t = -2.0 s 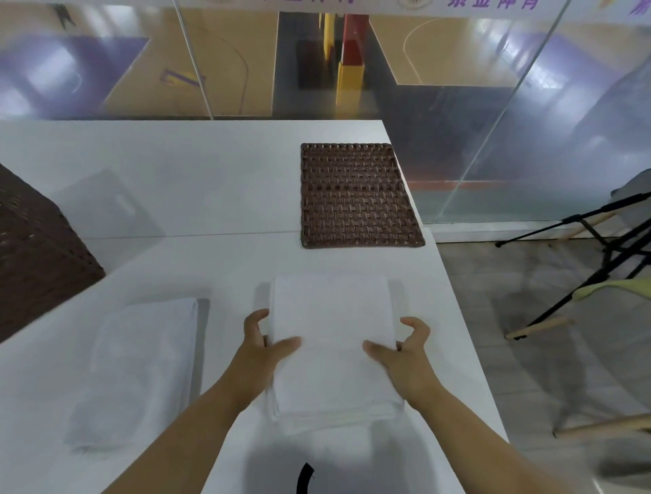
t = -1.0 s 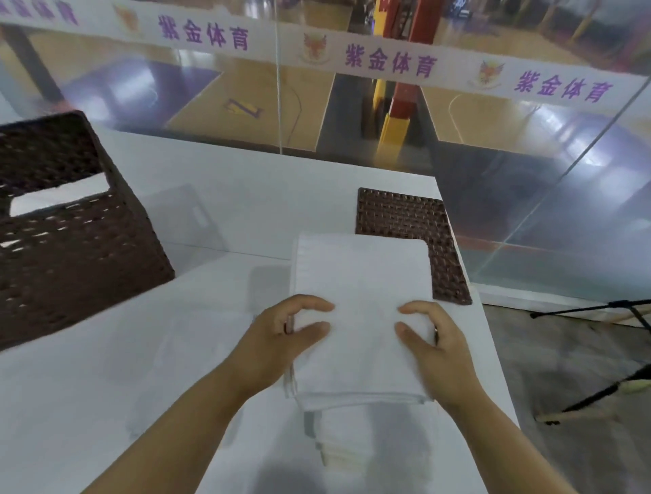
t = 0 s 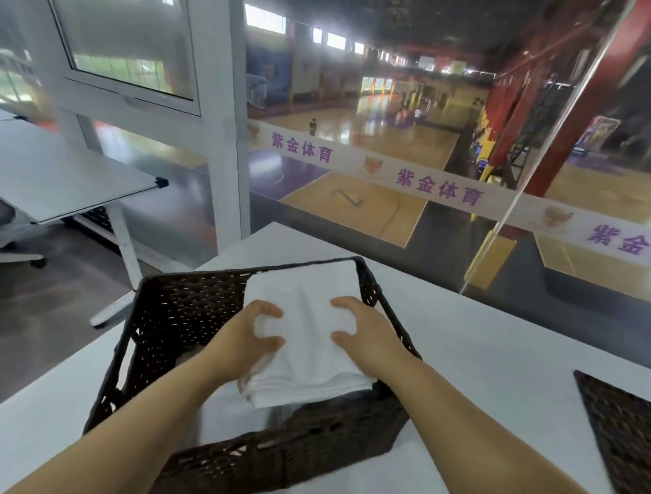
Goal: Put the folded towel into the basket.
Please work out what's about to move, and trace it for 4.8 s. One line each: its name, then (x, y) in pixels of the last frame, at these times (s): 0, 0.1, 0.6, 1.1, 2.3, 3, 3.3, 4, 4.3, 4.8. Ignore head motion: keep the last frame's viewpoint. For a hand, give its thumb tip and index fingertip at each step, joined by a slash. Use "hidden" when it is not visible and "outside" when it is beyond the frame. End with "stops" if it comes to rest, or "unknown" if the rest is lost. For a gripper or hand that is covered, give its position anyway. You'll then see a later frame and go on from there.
folded white towel stack: (304, 331) (298, 331) (222, 370) (222, 395) hidden hidden hidden (224, 360) stops
left hand: (283, 338)/(284, 315) (274, 338)/(274, 317) (189, 367)/(195, 345) (186, 390)/(172, 371) outside outside outside outside outside outside
right hand: (331, 327)/(327, 295) (321, 329)/(319, 297) (233, 364)/(236, 330) (245, 378)/(261, 368) outside outside outside outside outside outside

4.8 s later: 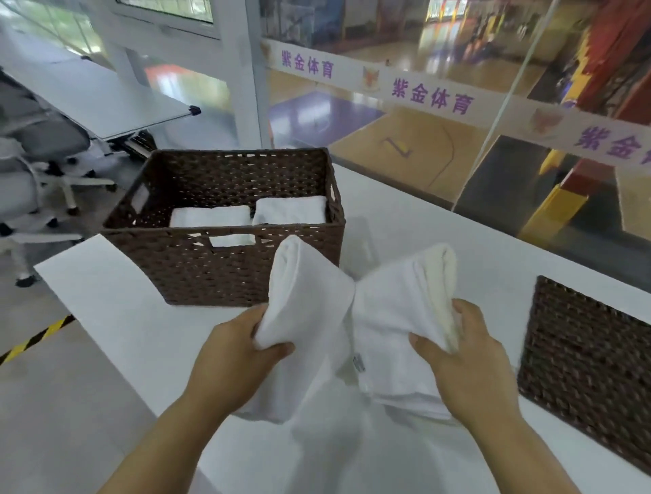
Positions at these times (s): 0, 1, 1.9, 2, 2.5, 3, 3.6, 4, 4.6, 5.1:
folded white towel: (300, 326) (69, 135) (137, 154) (151, 158) (262, 172) (295, 219) (374, 235) stops
folded white and cream towels with tag: (405, 331) (168, 131) (189, 205) (172, 185) stops
brown woven basket: (234, 229) (234, 229) (234, 229) (234, 229) (234, 229) (234, 229) (222, 218) (254, 223) (322, 229) (318, 230)
left hand: (292, 341)/(284, 303) (56, 132)/(39, 111) (115, 136)/(112, 121) (129, 137)/(119, 119) (223, 134)/(223, 118) (257, 190)/(253, 182) (250, 213)/(225, 231) (264, 225)/(244, 242) (315, 214)/(289, 218) (326, 219)/(318, 224)
right hand: (416, 331)/(444, 299) (193, 127)/(215, 115) (214, 210)/(228, 208) (209, 175)/(218, 180) (228, 133)/(260, 143) (296, 195)/(306, 177) (288, 206)/(307, 226) (315, 214)/(330, 248) (377, 235)/(376, 257) (382, 246)/(385, 246)

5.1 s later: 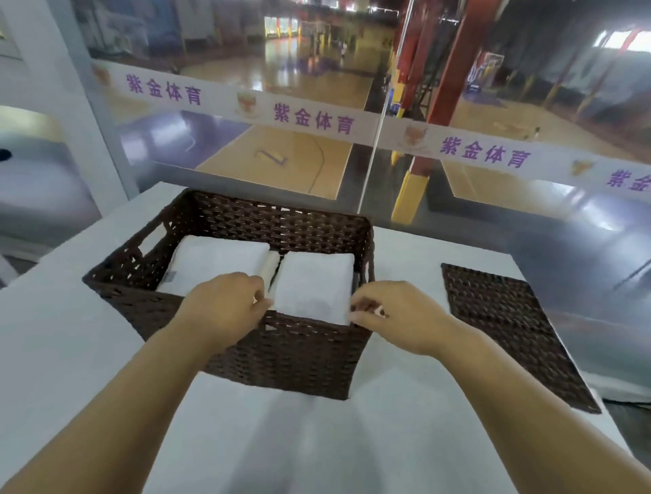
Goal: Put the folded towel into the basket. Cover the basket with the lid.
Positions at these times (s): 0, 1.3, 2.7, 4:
brown woven basket: (249, 293) (268, 304) stops
brown woven lid: (511, 326) (509, 340) (483, 444) (386, 240)
left hand: (274, 294)/(263, 300) (473, 413)/(464, 410) (423, 483)/(385, 450) (275, 255)/(246, 264)
right hand: (352, 312)/(351, 307) (548, 432)/(531, 413) outside (530, 298)/(544, 311)

